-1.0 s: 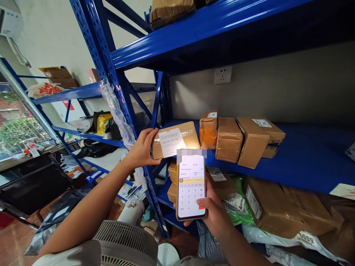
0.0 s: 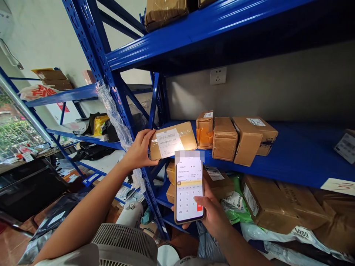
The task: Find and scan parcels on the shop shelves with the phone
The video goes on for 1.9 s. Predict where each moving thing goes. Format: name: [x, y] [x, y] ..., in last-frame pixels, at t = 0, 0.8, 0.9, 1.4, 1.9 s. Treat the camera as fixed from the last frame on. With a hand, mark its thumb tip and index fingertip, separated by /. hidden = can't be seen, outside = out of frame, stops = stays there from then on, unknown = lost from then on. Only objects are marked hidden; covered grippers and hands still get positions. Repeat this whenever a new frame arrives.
smartphone: [189, 187] [188, 185] [186, 185] [182, 181] [182, 190]
right hand: [193, 196]/[191, 174] [189, 193]/[187, 175] [184, 192]/[182, 179] [188, 194]/[187, 169] [192, 194]/[182, 177]

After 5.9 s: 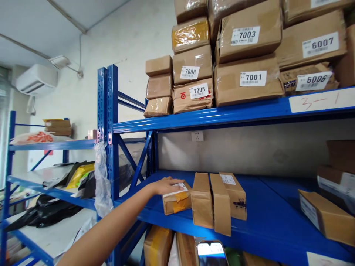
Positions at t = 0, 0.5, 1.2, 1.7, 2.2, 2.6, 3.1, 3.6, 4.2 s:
smartphone: hidden hidden [159, 237] [159, 239] [159, 239] [160, 240] [165, 238] [166, 240] [168, 250]
small cardboard parcel with orange tape: [177, 197] [165, 197] [161, 183] [161, 183] [162, 183] [161, 184] [161, 186] stops
left hand: [182, 189]/[183, 181] [149, 205]/[165, 179] [152, 209]/[149, 171] [152, 210]/[149, 171] [152, 209]/[149, 171] [150, 210]/[149, 171] stops

